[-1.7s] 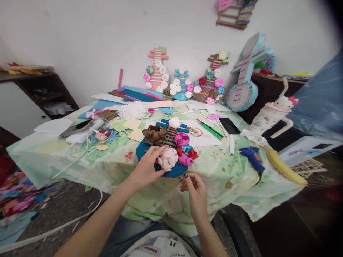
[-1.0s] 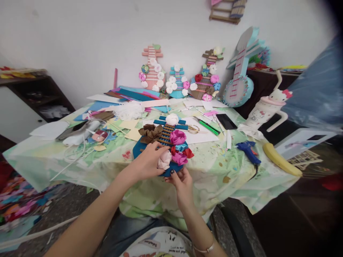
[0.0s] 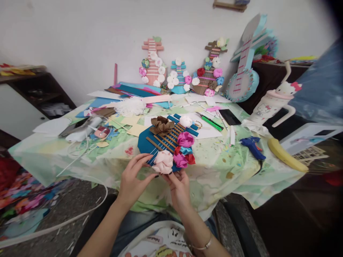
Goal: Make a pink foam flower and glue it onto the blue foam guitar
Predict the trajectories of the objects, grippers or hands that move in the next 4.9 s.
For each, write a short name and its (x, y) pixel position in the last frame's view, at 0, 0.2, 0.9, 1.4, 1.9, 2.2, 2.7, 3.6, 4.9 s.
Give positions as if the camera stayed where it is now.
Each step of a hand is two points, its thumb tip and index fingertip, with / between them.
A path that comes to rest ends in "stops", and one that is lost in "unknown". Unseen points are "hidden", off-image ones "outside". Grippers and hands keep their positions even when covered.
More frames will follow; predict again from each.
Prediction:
pale pink foam flower: (164, 162) (164, 163) (164, 163) (165, 165) (165, 164) (164, 163) (175, 174) (168, 163) (164, 177)
left hand: (155, 171)/(154, 157) (152, 172)/(151, 163) (152, 170)/(155, 170) (147, 164)/(143, 165) (168, 174)/(166, 151) (167, 169)/(169, 151) (175, 181)/(178, 163) (164, 168)/(165, 162) (162, 188)/(161, 183)
right hand: (170, 170)/(173, 163) (170, 170)/(173, 166) (170, 171)/(173, 167) (172, 171)/(175, 166) (170, 172)/(173, 166) (171, 172)/(174, 171) (174, 177)/(179, 165) (174, 162)/(175, 160) (174, 178)/(173, 175)

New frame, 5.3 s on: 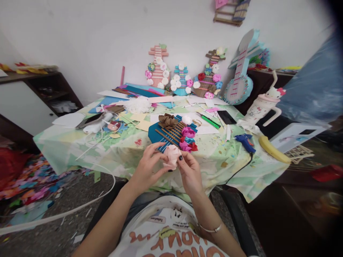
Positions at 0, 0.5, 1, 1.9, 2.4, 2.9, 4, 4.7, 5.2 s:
pale pink foam flower: (171, 156) (172, 158) (170, 167) (169, 161) (169, 160) (170, 159) (166, 165) (164, 167) (165, 168)
left hand: (169, 166)/(168, 163) (171, 170)/(170, 162) (167, 173)/(168, 152) (168, 166)/(169, 156) (169, 167)/(169, 155) (168, 161)/(168, 157) (168, 165)/(169, 156) (167, 165)/(168, 156) (168, 169)/(169, 159)
right hand: (179, 156)/(177, 155) (181, 158)/(180, 157) (177, 161)/(175, 159) (172, 165)/(175, 152) (173, 161)/(176, 151) (173, 161)/(176, 152) (178, 164)/(175, 154) (175, 163)/(172, 157) (174, 163)/(172, 163)

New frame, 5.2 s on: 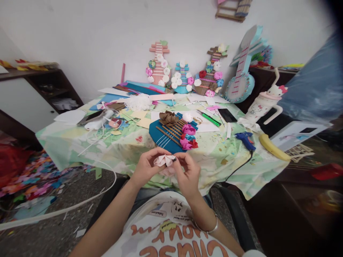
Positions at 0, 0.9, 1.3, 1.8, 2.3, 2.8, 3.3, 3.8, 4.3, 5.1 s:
pale pink foam flower: (166, 163) (168, 162) (168, 164) (167, 161) (168, 162) (168, 158) (168, 161) (169, 163) (168, 167) (170, 172)
left hand: (169, 164)/(170, 155) (168, 158)/(167, 155) (169, 158)/(167, 156) (167, 159)/(168, 157) (166, 159)/(170, 159) (165, 158)/(162, 155) (169, 165)/(168, 155) (168, 165)/(166, 164) (166, 165)/(167, 163) (167, 165)/(173, 168)
right hand: (175, 159)/(173, 159) (171, 160)/(171, 155) (171, 159)/(172, 158) (175, 160)/(172, 160) (174, 161)/(171, 161) (171, 161)/(175, 150) (176, 161)/(176, 152) (178, 161)/(177, 154) (173, 164)/(170, 162) (176, 162)/(173, 164)

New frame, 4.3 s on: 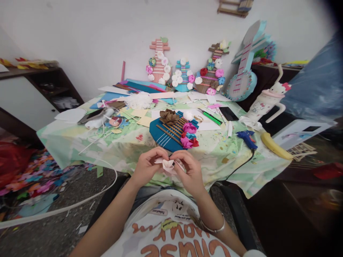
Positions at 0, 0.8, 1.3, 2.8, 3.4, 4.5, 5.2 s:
left hand: (166, 164)/(167, 162) (168, 164)/(174, 166) (167, 164)/(169, 165) (172, 167)/(167, 162) (167, 158)/(164, 157) (170, 160)/(171, 157) (167, 164)/(170, 152)
right hand: (174, 163)/(171, 161) (177, 160)/(174, 163) (176, 160)/(172, 162) (175, 161)/(174, 165) (172, 165)/(176, 153) (176, 162)/(173, 162) (177, 164)/(178, 152)

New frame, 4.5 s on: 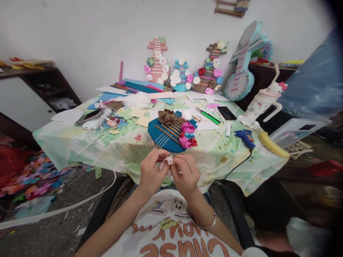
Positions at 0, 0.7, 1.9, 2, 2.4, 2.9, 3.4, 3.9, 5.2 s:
pale pink foam flower: (169, 162) (171, 162) (175, 164) (173, 165) (169, 162) (170, 158) (171, 149) (173, 149) (170, 152)
left hand: (168, 160)/(170, 157) (166, 164)/(169, 152) (171, 167)/(180, 163) (170, 168)/(179, 159) (168, 159)/(170, 158) (171, 151)/(170, 149) (171, 142)/(170, 141) (172, 144)/(172, 140) (170, 146)/(170, 140)
right hand: (175, 162)/(171, 162) (176, 164)/(177, 152) (176, 166)/(176, 148) (176, 165)/(176, 149) (175, 162)/(174, 151) (175, 150)/(176, 144) (178, 141)/(174, 139) (176, 145)/(174, 136) (180, 148)/(175, 141)

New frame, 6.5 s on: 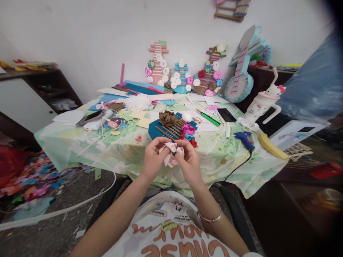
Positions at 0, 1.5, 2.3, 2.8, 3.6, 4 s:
left hand: (172, 146)/(170, 142) (174, 150)/(172, 148) (173, 153)/(172, 151) (177, 154)/(176, 152) (173, 152)/(174, 143) (175, 151)/(175, 148)
right hand: (175, 153)/(176, 143) (177, 153)/(177, 149) (179, 153)/(177, 153) (183, 154)/(177, 154) (179, 152)/(182, 141) (181, 152)/(179, 145)

